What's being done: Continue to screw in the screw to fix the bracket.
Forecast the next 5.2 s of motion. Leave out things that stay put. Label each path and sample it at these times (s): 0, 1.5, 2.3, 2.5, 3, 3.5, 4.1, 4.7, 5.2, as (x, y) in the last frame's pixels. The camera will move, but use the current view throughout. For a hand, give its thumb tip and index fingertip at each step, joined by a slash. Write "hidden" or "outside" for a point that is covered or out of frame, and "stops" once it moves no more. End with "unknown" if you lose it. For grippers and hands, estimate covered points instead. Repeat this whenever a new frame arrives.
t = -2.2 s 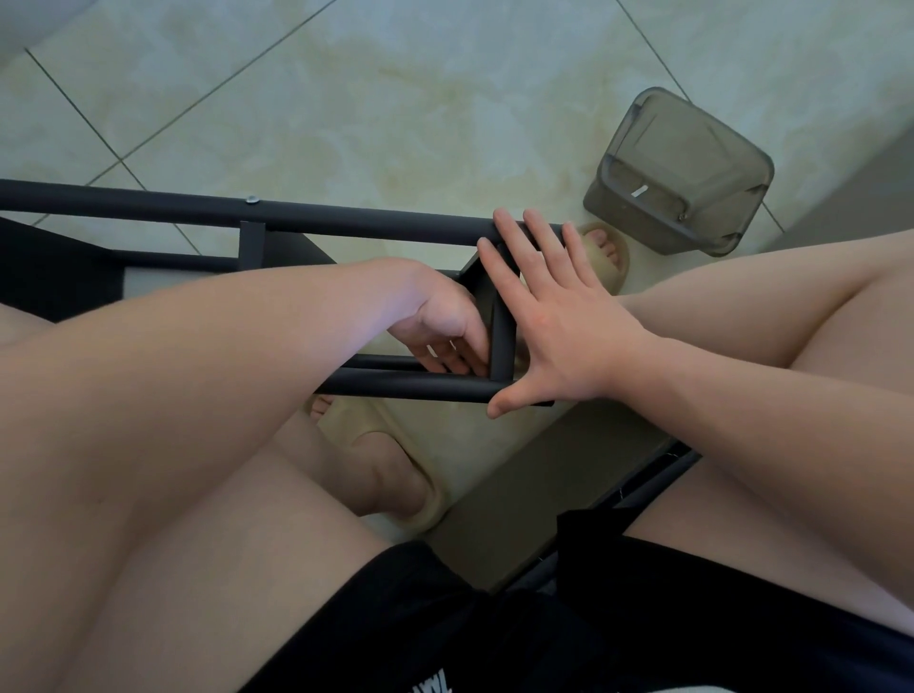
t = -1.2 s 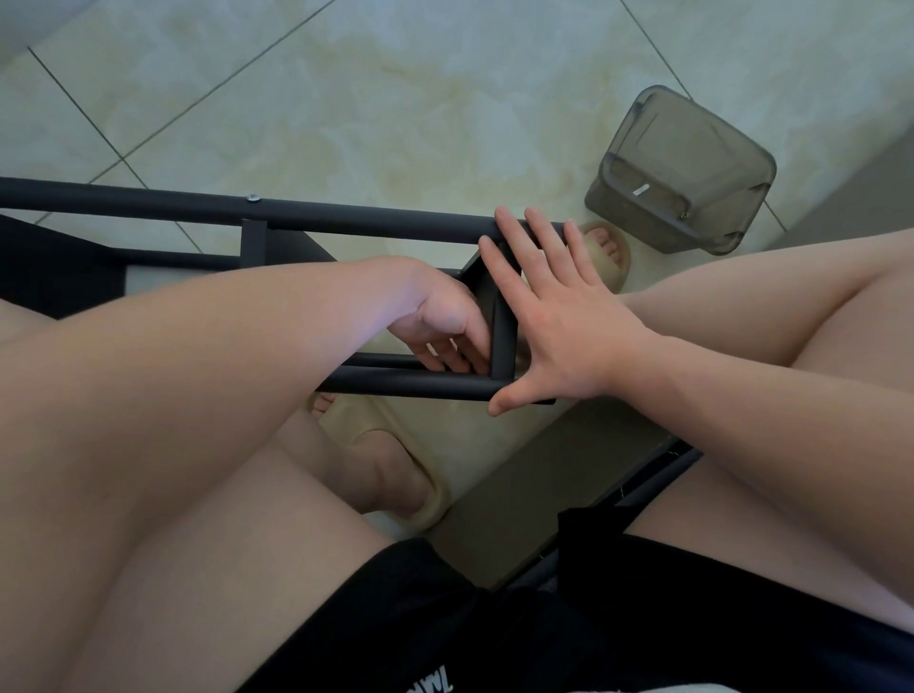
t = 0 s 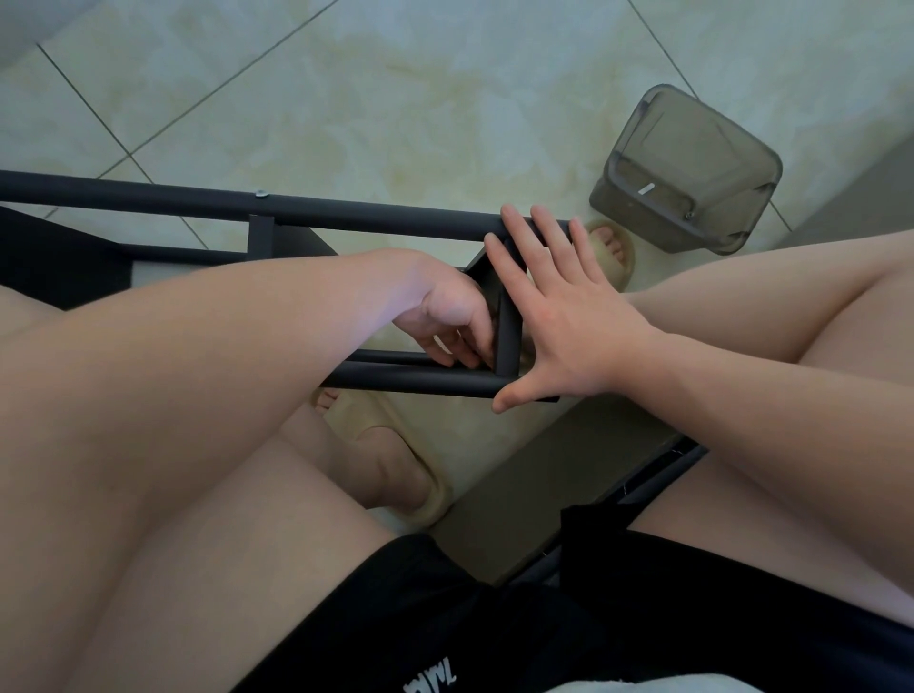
black metal shelf rack: (274, 242) (274, 241) (274, 241) (274, 241) (273, 241) (274, 242) (274, 241) (220, 213) (179, 96)
left hand: (488, 357)/(502, 361) (492, 363)/(508, 361) (489, 363)/(506, 361) (492, 359)/(506, 363) (490, 362)/(500, 365) (494, 362)/(497, 369) (489, 363)/(507, 364) (410, 240)/(398, 267) (302, 155)/(313, 109)
right hand: (488, 403)/(495, 235) (489, 403)/(495, 233) (488, 404)/(496, 234) (489, 402)/(495, 234) (487, 403)/(495, 235) (488, 403)/(496, 233) (489, 402)/(495, 234) (456, 279)/(478, 145) (439, 66)/(470, 46)

